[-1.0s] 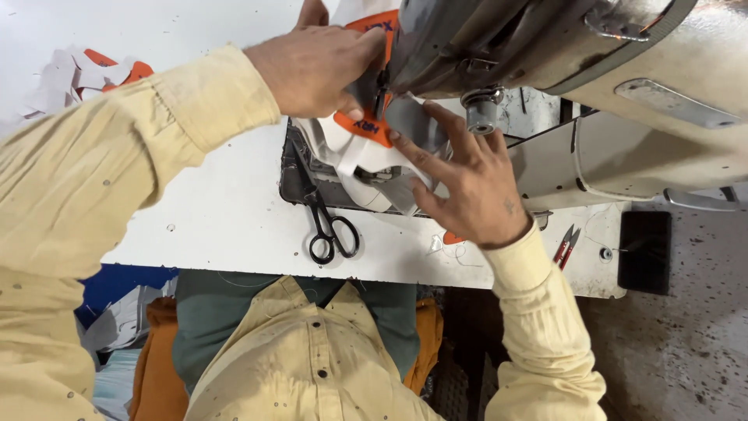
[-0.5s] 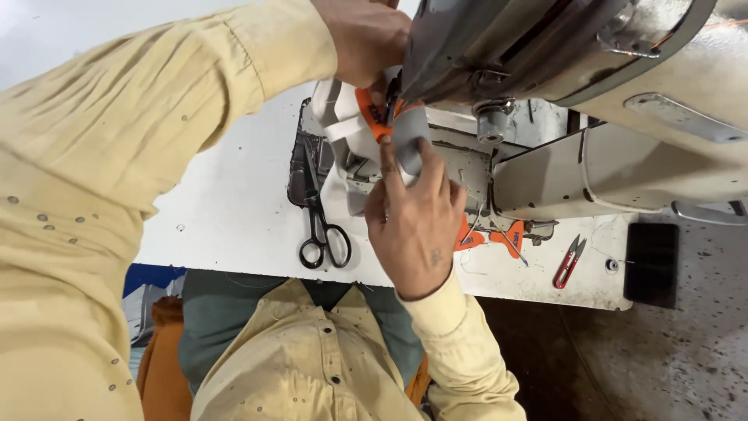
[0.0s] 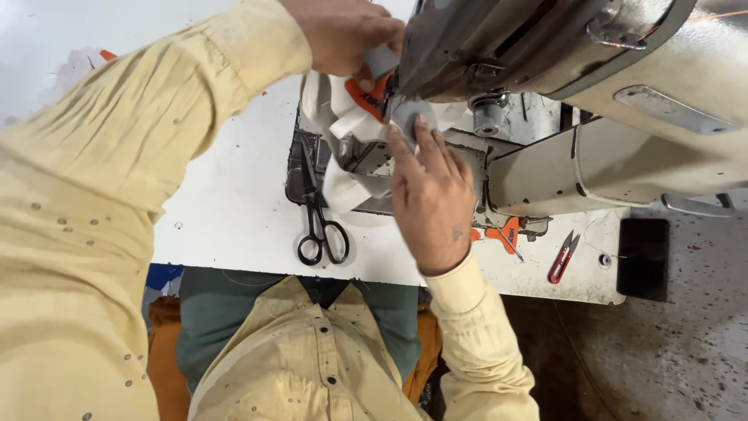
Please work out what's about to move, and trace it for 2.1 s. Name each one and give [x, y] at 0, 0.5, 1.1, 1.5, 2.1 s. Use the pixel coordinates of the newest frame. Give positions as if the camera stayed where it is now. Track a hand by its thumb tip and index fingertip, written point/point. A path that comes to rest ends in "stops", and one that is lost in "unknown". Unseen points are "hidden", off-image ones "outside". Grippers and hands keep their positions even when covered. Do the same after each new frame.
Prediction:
white and grey shoe upper with orange HRX patch: [369, 103] [360, 97] [349, 109] [330, 123] [331, 109]
left hand: [364, 81]/[396, 52] [346, 93]/[349, 49] [345, 119]/[339, 81] [360, 152]/[339, 121] [366, 128]/[337, 97]
right hand: [406, 164]/[393, 125] [425, 146]/[402, 115] [433, 119]/[434, 104] [410, 89]/[406, 72] [440, 84]/[434, 74]

